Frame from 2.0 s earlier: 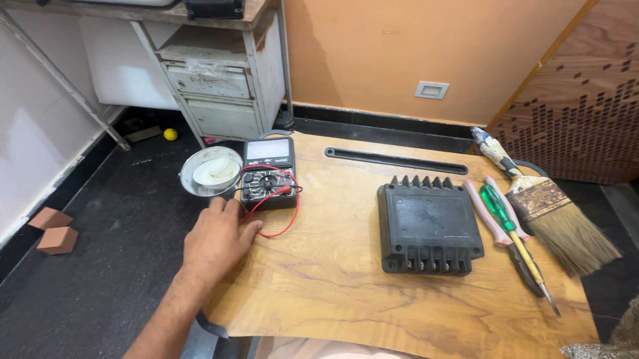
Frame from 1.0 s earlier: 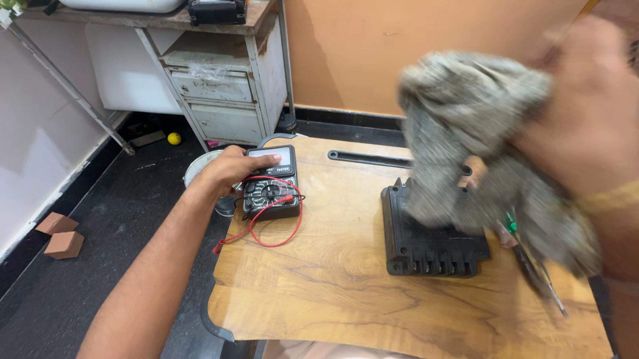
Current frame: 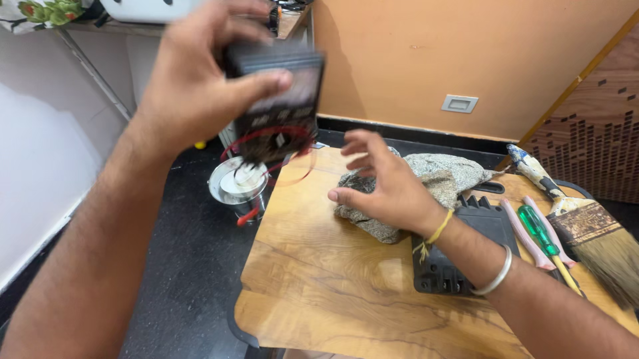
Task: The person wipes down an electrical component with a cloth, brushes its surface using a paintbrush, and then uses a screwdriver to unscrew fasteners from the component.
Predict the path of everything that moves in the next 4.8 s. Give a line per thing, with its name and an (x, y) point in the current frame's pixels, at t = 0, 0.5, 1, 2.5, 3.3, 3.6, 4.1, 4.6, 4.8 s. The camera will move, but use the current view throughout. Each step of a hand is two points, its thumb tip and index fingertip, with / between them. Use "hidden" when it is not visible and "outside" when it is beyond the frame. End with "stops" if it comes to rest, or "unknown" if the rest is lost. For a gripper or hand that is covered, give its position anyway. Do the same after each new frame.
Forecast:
black analog multimeter with test leads: (277, 102) (330, 5) (253, 61) (285, 81) (294, 146) (267, 112) (285, 153) (286, 171) (283, 187)
grey patterned cloth: (409, 187) (409, 187) (409, 187) (409, 187) (409, 187) (409, 187) (409, 187) (382, 161) (383, 165)
left hand: (279, 90)/(263, 36) (314, 6)/outside (225, 44)/(213, 18) (249, 62)/(255, 67) (279, 111)/(279, 106) (246, 101)/(224, 93) (262, 100)/(284, 109) (268, 137)/(271, 135) (263, 155)/(266, 155)
right hand: (332, 198)/(348, 142) (333, 196)/(322, 199) (545, 169)/(541, 168) (326, 137)/(319, 145) (352, 128)/(359, 123) (321, 139)/(312, 155) (316, 174)/(313, 171) (316, 150)/(312, 146) (329, 170)/(328, 161)

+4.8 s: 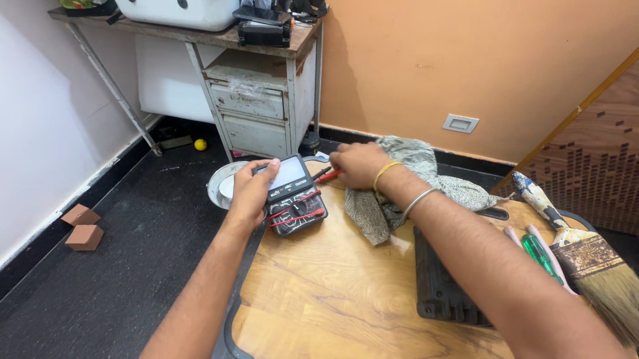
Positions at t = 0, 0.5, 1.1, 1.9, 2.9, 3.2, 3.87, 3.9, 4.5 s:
grey patterned cloth: (404, 184) (415, 192) (550, 122) (535, 263) outside (481, 120) (327, 280) stops
black finned electrical component: (451, 282) (451, 282) (451, 282) (465, 280) (480, 274) (480, 274) (480, 274) (480, 274) (466, 274)
wide worn paintbrush: (584, 256) (584, 256) (584, 256) (584, 256) (584, 256) (578, 253) (569, 248) (569, 248) (629, 227)
left hand: (275, 160)/(278, 160) (289, 158)/(280, 164) (394, 252)/(373, 195) (434, 315)/(432, 223) (490, 259)/(449, 130) (396, 115)/(389, 99) (307, 323)/(310, 236) (320, 330)/(321, 238) (463, 276)/(409, 240)
right hand: (339, 181)/(338, 171) (376, 165)/(380, 161) (628, 98)/(625, 58) (504, 326)/(479, 247) (596, 94)/(585, 58) (588, 93)/(573, 65) (558, 264)/(592, 210) (558, 265)/(593, 210) (616, 255)/(636, 206)

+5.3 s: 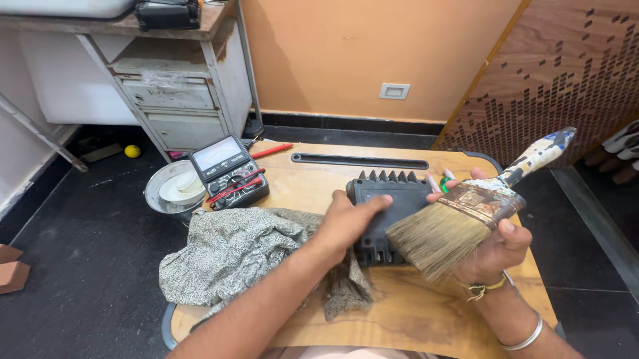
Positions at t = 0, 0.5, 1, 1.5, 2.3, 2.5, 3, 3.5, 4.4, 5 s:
black finned electrical component: (391, 214) (376, 196) (350, 160) (350, 167) (346, 165) (344, 166) (347, 167) (345, 161) (360, 156) (354, 156)
wide worn paintbrush: (477, 204) (474, 163) (437, 168) (431, 171) (449, 163) (476, 149) (470, 160) (473, 141) (501, 79) (489, 60)
left hand: (385, 199)/(357, 201) (354, 175)/(362, 179) (325, 151)/(331, 151) (326, 154)/(331, 154) (318, 152)/(327, 153) (317, 153)/(330, 154) (316, 153)/(327, 152) (328, 157)/(320, 149) (366, 187)/(329, 153) (360, 188)/(335, 149)
right hand: (505, 219)/(472, 172) (492, 182)/(477, 131) (419, 199)/(452, 126) (421, 217)/(416, 149) (432, 199)/(454, 134) (438, 192)/(456, 130) (455, 182)/(484, 121) (458, 176)/(448, 113) (482, 116)/(499, 32) (443, 82)/(533, 14)

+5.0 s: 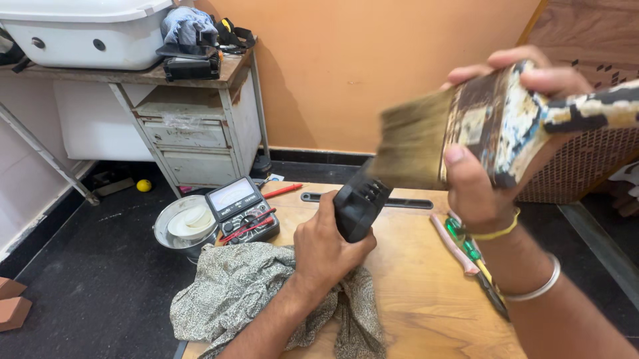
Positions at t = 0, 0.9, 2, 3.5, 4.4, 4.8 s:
black finned electrical component: (361, 202) (367, 194) (356, 218) (343, 208) (338, 186) (337, 169)
wide worn paintbrush: (479, 132) (546, 113) (526, 138) (518, 148) (499, 194) (494, 200)
left hand: (368, 232)/(343, 194) (372, 231)/(343, 187) (311, 222)/(331, 181) (295, 220)/(328, 172) (297, 188)/(312, 174) (307, 179)/(320, 164)
right hand: (441, 145)/(513, 98) (528, 128)/(587, 61) (538, 143)/(550, 91) (461, 159)/(516, 118) (448, 217)/(510, 159) (455, 230)/(525, 162)

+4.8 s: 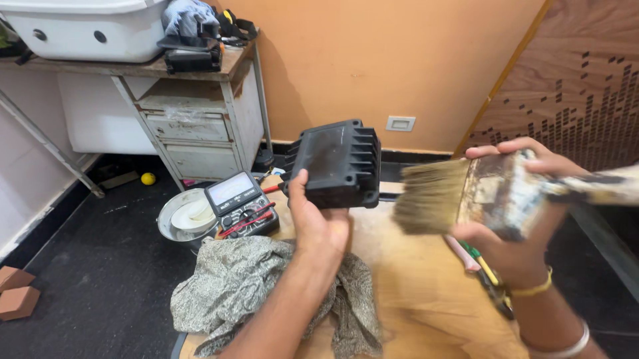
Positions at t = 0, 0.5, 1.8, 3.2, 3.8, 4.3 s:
black finned electrical component: (334, 164) (330, 149) (353, 157) (378, 209) (385, 201) (385, 201)
wide worn paintbrush: (489, 194) (497, 204) (515, 175) (551, 164) (569, 143) (549, 142)
left hand: (304, 173)/(317, 159) (312, 161)/(308, 150) (312, 170)/(330, 148) (330, 184)/(360, 173) (355, 204)/(352, 152) (388, 218)/(364, 159)
right hand: (449, 224)/(521, 157) (463, 275)/(526, 182) (513, 201)/(544, 160) (586, 179)/(615, 122) (554, 149)/(629, 110) (492, 159)/(576, 115)

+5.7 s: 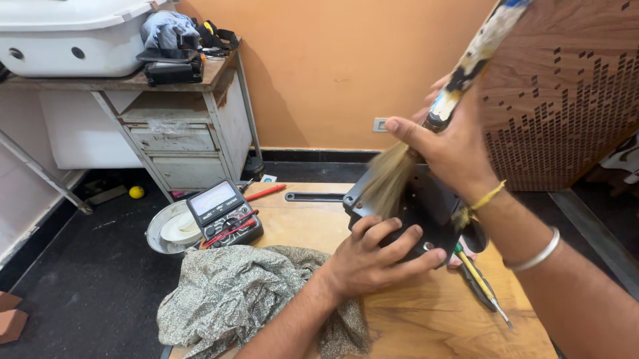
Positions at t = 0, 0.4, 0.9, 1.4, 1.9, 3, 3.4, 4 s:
black finned electrical component: (411, 209) (406, 208) (411, 208) (380, 194) (384, 228) (381, 234) stops
wide worn paintbrush: (434, 122) (456, 136) (537, 189) (473, 206) (482, 219) stops
left hand: (419, 266)/(442, 260) (415, 259)/(441, 257) (420, 262)/(441, 265) (377, 228)/(335, 173) (350, 192)/(357, 196) (367, 300)/(334, 236) (374, 280)/(339, 199) (370, 253)/(356, 203)
right hand: (390, 120)/(442, 74) (427, 134)/(465, 98) (499, 198)/(542, 181) (452, 203)/(476, 191) (422, 217)/(409, 198) (397, 213)/(405, 202) (395, 215)/(407, 202) (473, 244)/(481, 241)

